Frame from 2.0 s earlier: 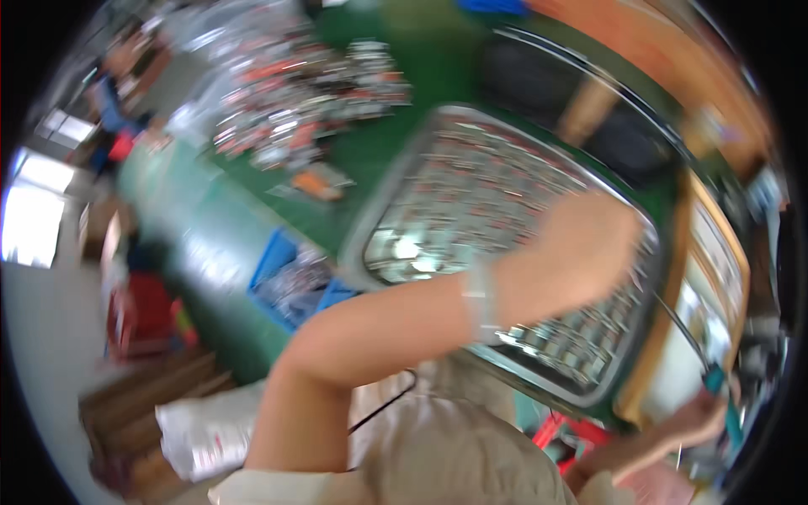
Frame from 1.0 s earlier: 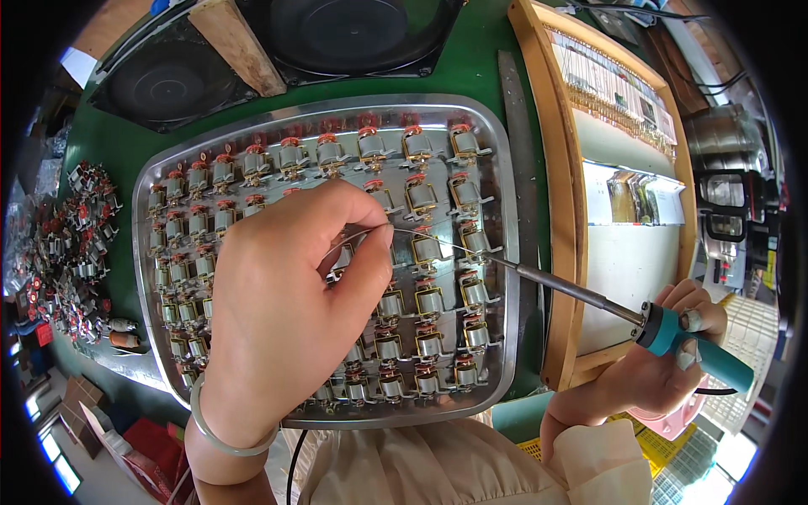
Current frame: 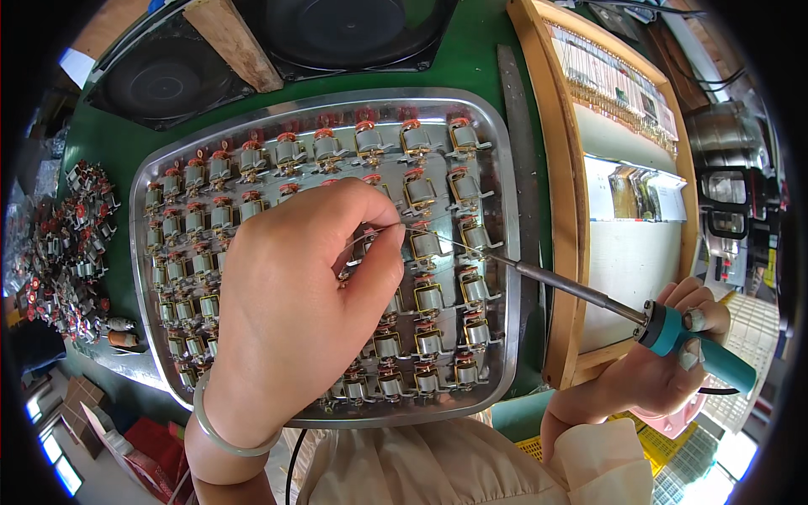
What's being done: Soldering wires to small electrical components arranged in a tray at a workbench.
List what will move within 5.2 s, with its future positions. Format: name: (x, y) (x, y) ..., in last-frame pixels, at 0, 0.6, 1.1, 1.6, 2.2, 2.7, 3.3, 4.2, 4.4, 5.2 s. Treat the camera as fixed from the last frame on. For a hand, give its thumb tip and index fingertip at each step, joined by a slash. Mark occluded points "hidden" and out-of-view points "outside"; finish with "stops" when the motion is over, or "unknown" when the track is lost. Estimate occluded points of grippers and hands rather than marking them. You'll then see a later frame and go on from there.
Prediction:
teal-handled soldering iron: (663, 328) (664, 329) (666, 332) (664, 340) (664, 339) (667, 340) (664, 342) (662, 366) (645, 350) (647, 350)
thin silver solder wire: (412, 227) (409, 226) (404, 225) (341, 237) (345, 235) (343, 237) stops
left hand: (384, 232)/(380, 228) (382, 232)/(378, 228) (375, 230)/(370, 228) (305, 247)/(300, 243) (317, 245)/(307, 241) unknown
right hand: (691, 340)/(690, 319) (694, 341)/(692, 321) (695, 348)/(695, 322) (693, 360)/(694, 332) (691, 357)/(691, 332) (693, 356)/(693, 334) (693, 359)/(693, 334) (687, 388)/(694, 358) (677, 373)/(685, 342) (674, 372)/(677, 340)

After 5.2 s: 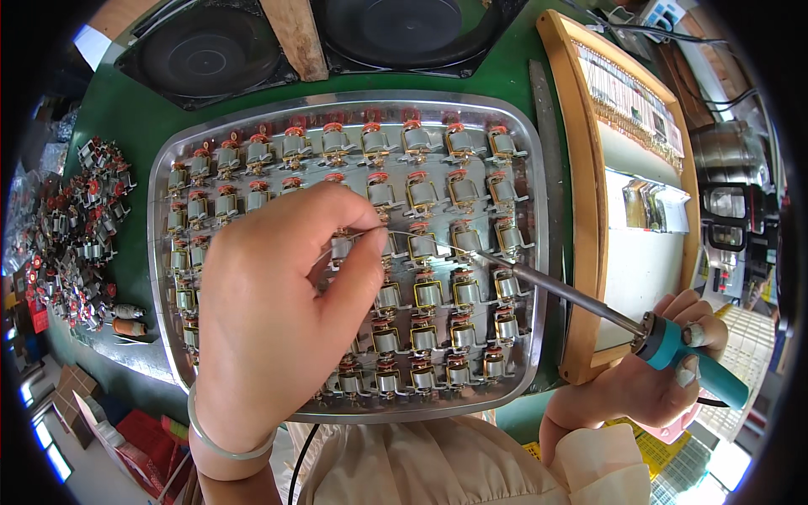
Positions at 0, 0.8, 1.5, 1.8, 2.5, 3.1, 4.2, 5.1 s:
teal-handled soldering iron: (660, 342) (629, 345) (630, 346) (629, 345) (608, 353) (603, 346) (568, 350) (560, 374)
thin silver solder wire: (394, 231) (346, 241) (351, 246) (351, 247) (305, 247) (309, 253) (264, 255) (225, 257)
left hand: (366, 241)/(360, 240) (319, 249)/(311, 246) (324, 252)/(318, 252) (326, 252)/(317, 252) (279, 257)/(269, 256) (286, 258)/(282, 258) (247, 263)/(240, 263) (203, 272)/(198, 270)
right hand: (684, 360)/(685, 334) (660, 364)/(669, 329) (661, 367)/(671, 331) (662, 367)/(670, 331) (635, 375)/(653, 333) (643, 364)/(648, 332) (602, 383)/(617, 330) (590, 410)/(617, 359)

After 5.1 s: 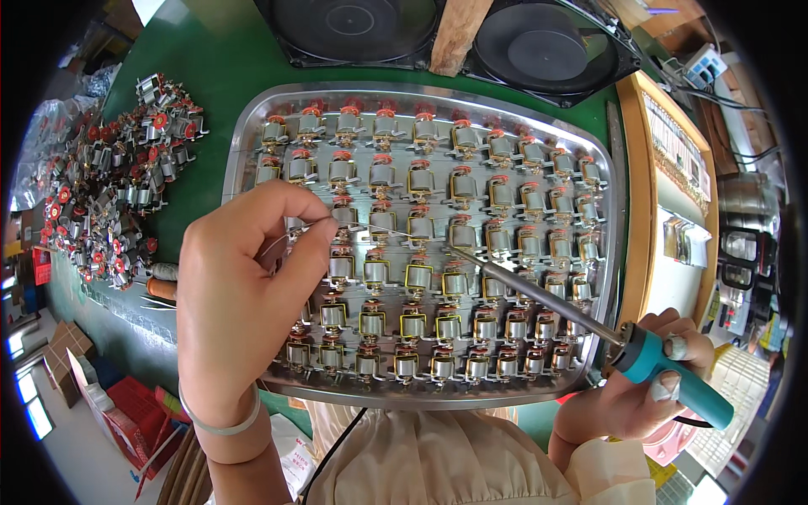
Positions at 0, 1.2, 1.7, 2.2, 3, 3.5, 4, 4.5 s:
teal-handled soldering iron: (639, 353) (619, 343) (591, 346) (588, 341) (629, 341) (645, 353) (623, 336) (580, 351)
thin silver solder wire: (348, 223) (352, 227) (313, 227) (319, 228) (217, 262) (217, 274) (165, 239) (241, 175)
left hand: (316, 235)/(309, 231) (330, 232)/(322, 231) (288, 235)/(279, 233) (300, 233)/(294, 232) (199, 282)/(203, 290) (195, 308)/(194, 323) (136, 293)/(140, 301) (211, 192)/(202, 193)
right hand: (665, 376)/(673, 345) (647, 367)/(655, 329) (618, 380)/(633, 333) (614, 379)/(627, 329) (652, 380)/(663, 328) (658, 391)/(646, 344) (644, 372)/(640, 337) (609, 404)/(632, 339)

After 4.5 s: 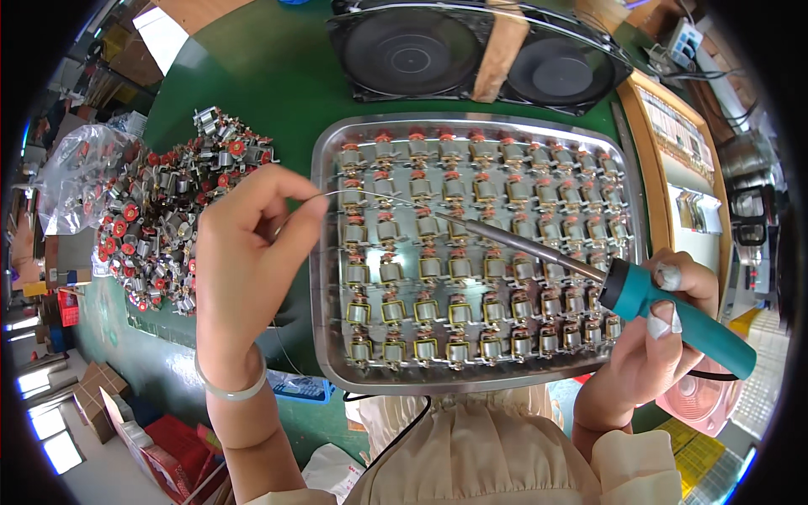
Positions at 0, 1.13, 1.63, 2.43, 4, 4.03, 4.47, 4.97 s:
teal-handled soldering iron: (627, 289) (610, 291) (612, 296) (580, 300) (529, 304) (529, 304) (547, 305) (534, 304)
thin silver solder wire: (341, 192) (345, 215) (353, 220) (316, 220) (280, 229) (280, 228) (276, 216) (284, 227)
left hand: (312, 207)/(304, 208) (326, 233)/(317, 229) (334, 237)/(325, 231) (296, 236)/(285, 233) (264, 245)/(256, 241) unknown
right hand: (657, 320)/(661, 274) (642, 306)/(642, 281) (644, 316)/(644, 283) (607, 322)/(618, 287) (543, 333)/(576, 284) (546, 331)/(573, 285) (575, 333)/(587, 286) (559, 328)/(573, 287)

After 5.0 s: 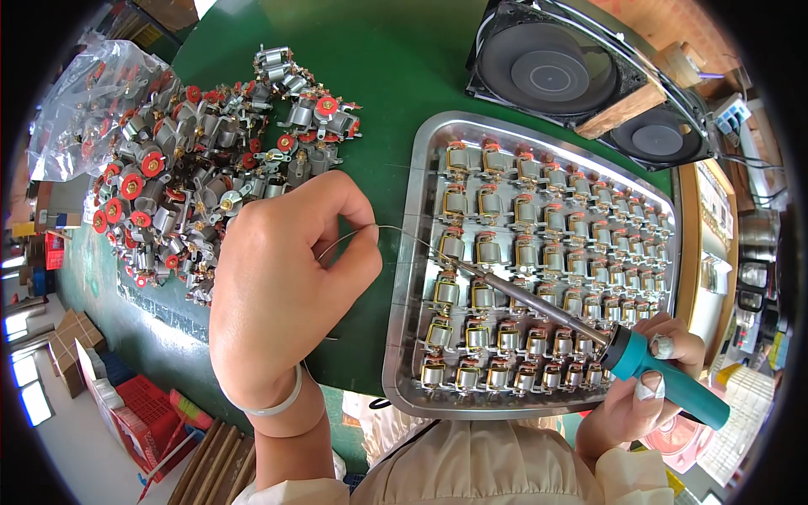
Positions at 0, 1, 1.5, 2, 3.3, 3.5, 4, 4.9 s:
teal-handled soldering iron: (625, 353) (640, 358) (617, 350) (631, 355) (732, 367) (735, 353) (726, 335) (719, 332)
thin silver solder wire: (384, 226) (381, 198) (379, 199) (379, 197) (707, 280) (742, 222) (680, 234) (656, 231)
left hand: (354, 240)/(346, 234) (351, 212)/(339, 209) (348, 213)/(339, 211) (348, 211)/(339, 209) (688, 300)/(686, 312) (732, 239)/(730, 244) (663, 243)/(661, 246) (641, 240)/(643, 235)
right hand: (647, 378)/(653, 344) (661, 384)/(667, 346) (636, 375)/(645, 340) (652, 383)/(660, 345) (739, 385)/(742, 371) (741, 370)/(744, 357) (738, 349)/(737, 337) (731, 343)/(730, 334)

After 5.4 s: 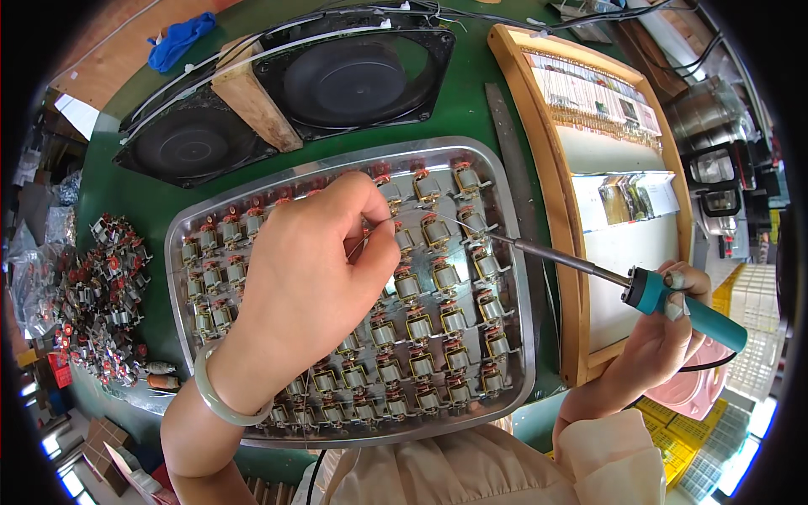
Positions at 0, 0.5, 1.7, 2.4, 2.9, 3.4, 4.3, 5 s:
teal-handled soldering iron: (645, 292) (646, 291) (658, 308) (637, 310) (619, 311) (625, 313) (630, 321) (599, 322)
thin silver solder wire: (408, 212) (412, 211) (372, 218) (364, 228) (371, 231) (328, 238) (325, 243) (325, 249)
left hand: (380, 229)/(376, 228) (382, 237)/(374, 230) (344, 243)/(331, 240) (340, 244)/(334, 247) (346, 256)/(337, 249) (306, 260)/(292, 260) (303, 266)/(290, 263) (309, 264)/(302, 265)
right hand: (672, 305)/(673, 281) (674, 303)/(673, 283) (686, 321)/(685, 297) unknown

